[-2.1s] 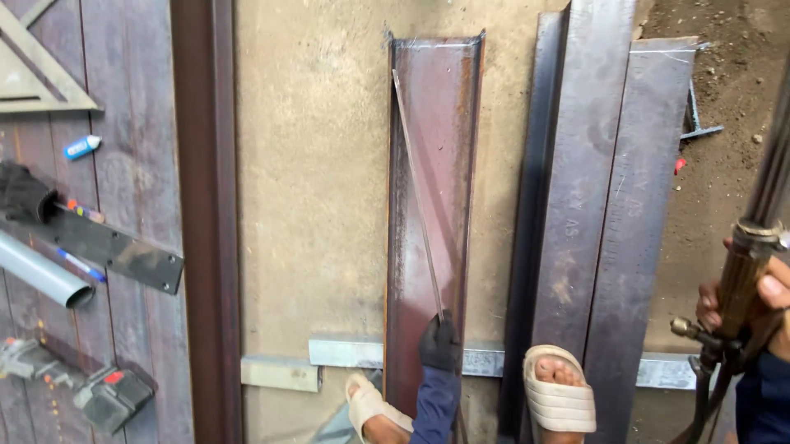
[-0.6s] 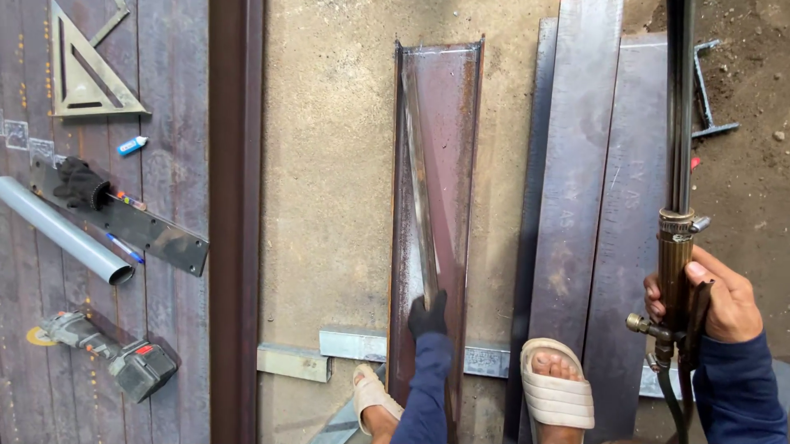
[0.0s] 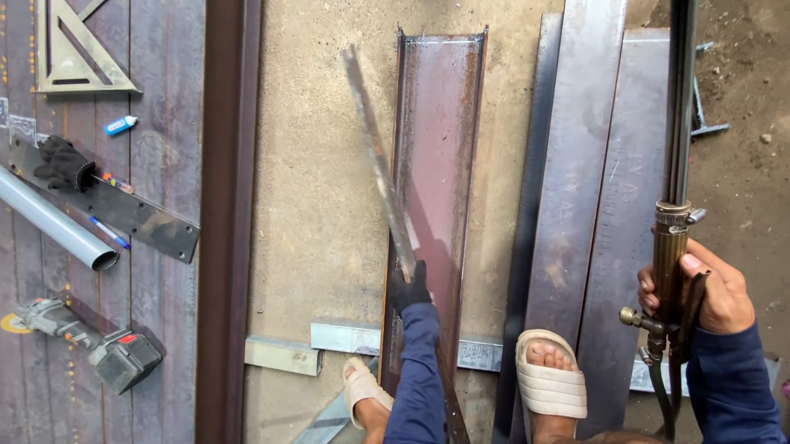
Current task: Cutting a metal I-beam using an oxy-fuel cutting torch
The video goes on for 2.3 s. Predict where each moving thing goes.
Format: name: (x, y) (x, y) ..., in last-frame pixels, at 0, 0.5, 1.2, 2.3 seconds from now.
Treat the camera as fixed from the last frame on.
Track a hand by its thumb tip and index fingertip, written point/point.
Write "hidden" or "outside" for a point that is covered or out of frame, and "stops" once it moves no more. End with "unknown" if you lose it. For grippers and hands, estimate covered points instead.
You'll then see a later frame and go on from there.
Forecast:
oxy-fuel cutting torch with brass handle: (671, 217) (643, 211) (667, 212) (707, 225)
long rusty flat metal bar: (400, 241) (430, 271) (438, 237) (439, 256)
left hand: (424, 264)/(413, 273) (443, 306)/(446, 312) (440, 280)/(457, 279) (435, 282)/(461, 284)
right hand: (684, 257)/(655, 247) (660, 252)/(627, 231) (680, 256)/(646, 233) (711, 271)/(680, 241)

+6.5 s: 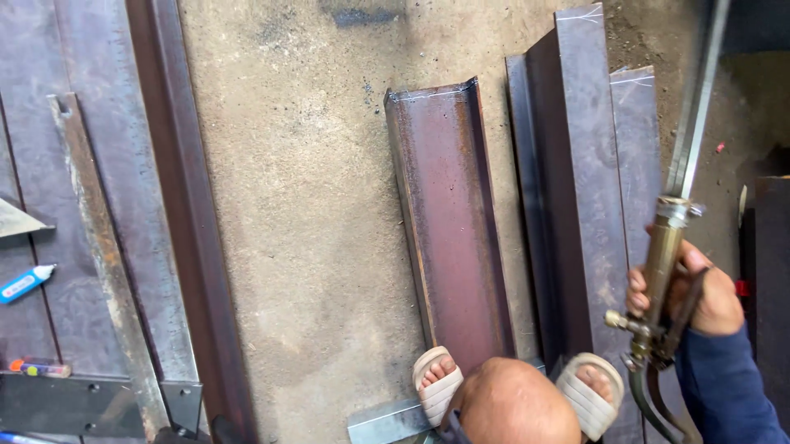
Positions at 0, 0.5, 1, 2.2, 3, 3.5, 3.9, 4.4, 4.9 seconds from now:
oxy-fuel cutting torch with brass handle: (671, 212) (549, 205) (508, 220) (531, 204) (511, 220) (507, 214) stops
long rusty flat metal bar: hidden (110, 281) (106, 309) stops
right hand: (690, 252)/(649, 233) (584, 249)/(545, 226) (513, 252)/(504, 234) (553, 231)/(539, 216) (526, 249)/(518, 232) (524, 239)/(517, 224) stops

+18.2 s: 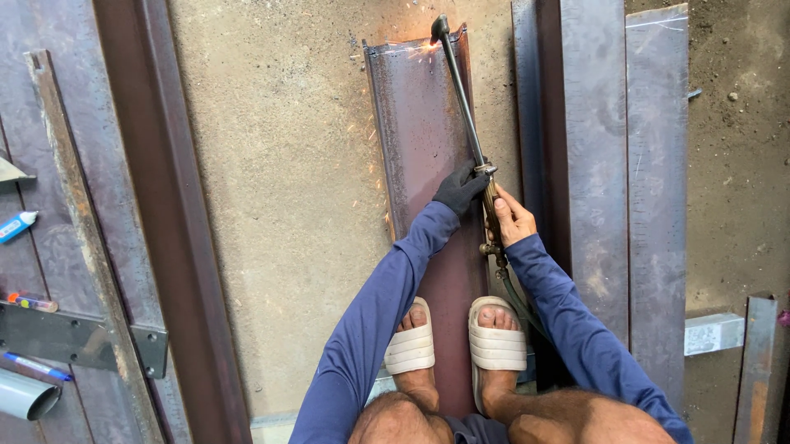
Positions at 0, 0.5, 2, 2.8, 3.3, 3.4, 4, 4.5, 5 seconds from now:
oxy-fuel cutting torch with brass handle: (484, 170) (483, 171) (482, 170) (481, 170) (481, 170) (481, 170) (482, 170) (490, 172) (499, 180)
left hand: (495, 174)/(486, 158) (497, 174)/(485, 160) (491, 175)/(482, 158) (490, 175)/(480, 159) (494, 175)/(483, 159) (494, 174)/(482, 159) (488, 173)/(478, 156) (478, 175)/(480, 162) (439, 183)/(443, 169)
right hand: (497, 200)/(493, 186) (497, 200)/(493, 185) (497, 200)/(492, 185) (496, 200)/(491, 185) (496, 200)/(490, 185) (495, 200)/(490, 185) (495, 199)/(490, 185) (509, 202)/(498, 185) (522, 220)/(505, 199)

